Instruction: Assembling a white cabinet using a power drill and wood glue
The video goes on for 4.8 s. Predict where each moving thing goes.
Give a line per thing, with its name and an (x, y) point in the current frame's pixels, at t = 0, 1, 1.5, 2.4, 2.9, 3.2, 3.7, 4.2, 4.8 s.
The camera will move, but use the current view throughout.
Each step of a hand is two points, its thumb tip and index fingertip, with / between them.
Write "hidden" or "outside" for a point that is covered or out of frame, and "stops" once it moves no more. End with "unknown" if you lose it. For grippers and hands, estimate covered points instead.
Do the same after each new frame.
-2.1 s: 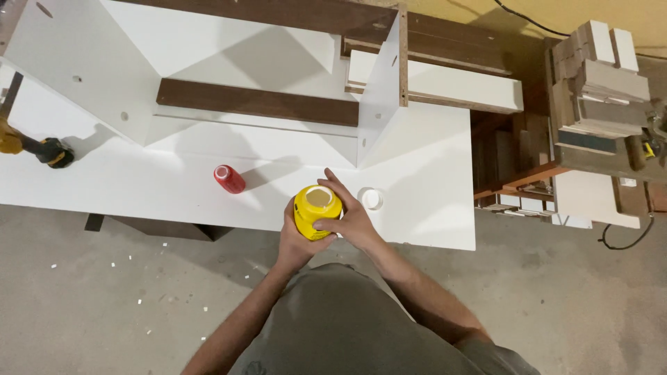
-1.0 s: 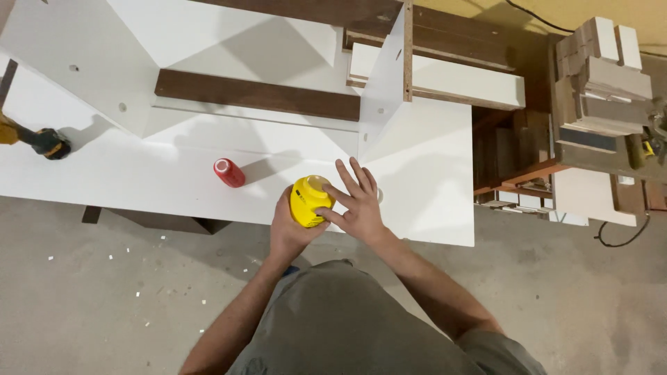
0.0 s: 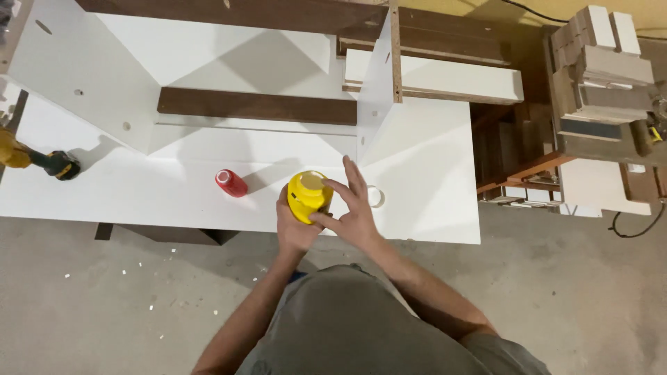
yellow glue jar: (308, 198) (312, 230) (317, 207) (312, 201) (317, 232) (317, 222) (315, 206) (314, 202) (321, 212)
left hand: (320, 196)/(295, 179) (314, 261)/(314, 219) (335, 231)/(296, 196) (325, 222)/(305, 189) (315, 259)/(329, 222) (327, 246)/(313, 202) (329, 230)/(300, 192) (328, 224)/(299, 189) (335, 238)/(309, 194)
right hand: (308, 215)/(321, 181) (303, 237)/(304, 194) (304, 221)/(325, 181) (315, 216)/(328, 189) (332, 244)/(304, 199) (317, 232)/(316, 185) (315, 216)/(328, 174) (313, 218)/(325, 185) (324, 225)/(333, 199)

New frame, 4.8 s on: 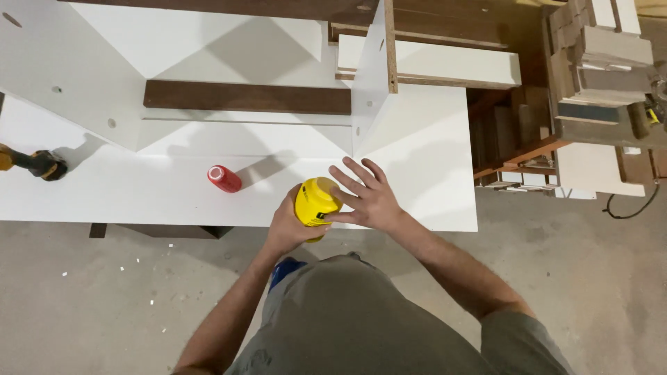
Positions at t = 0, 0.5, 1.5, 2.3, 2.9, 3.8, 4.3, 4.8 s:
yellow glue jar: (317, 205) (309, 204) (333, 210) (333, 220) (289, 278) outside outside outside
white jar lid: (373, 187) (373, 187) (343, 204) (334, 214) (238, 322) outside outside outside
left hand: (332, 231)/(304, 187) (324, 228)/(297, 191) (346, 230)/(328, 198) (350, 234)/(334, 200) (260, 284)/(273, 261) outside outside outside
right hand: (320, 218)/(329, 192) (392, 183)/(369, 170) (354, 218)/(332, 188) (341, 234)/(322, 197) (292, 286)/(252, 273) outside outside outside

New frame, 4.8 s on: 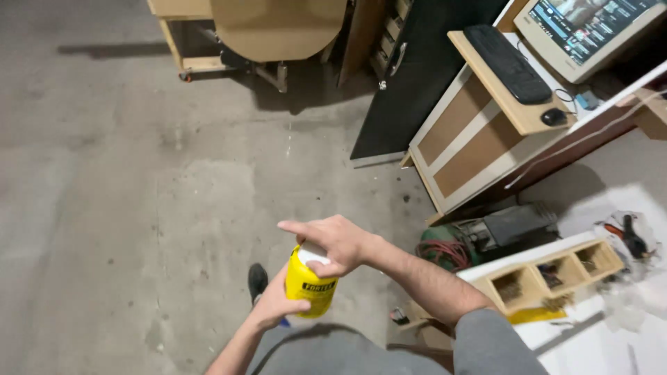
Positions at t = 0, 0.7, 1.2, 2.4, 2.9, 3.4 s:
yellow glue jar: (311, 281) outside outside outside hidden hidden
white jar lid: (315, 252) outside outside outside hidden hidden
left hand: (310, 303)/(309, 257) outside outside outside outside outside
right hand: (311, 262)/(285, 223) outside outside outside unknown

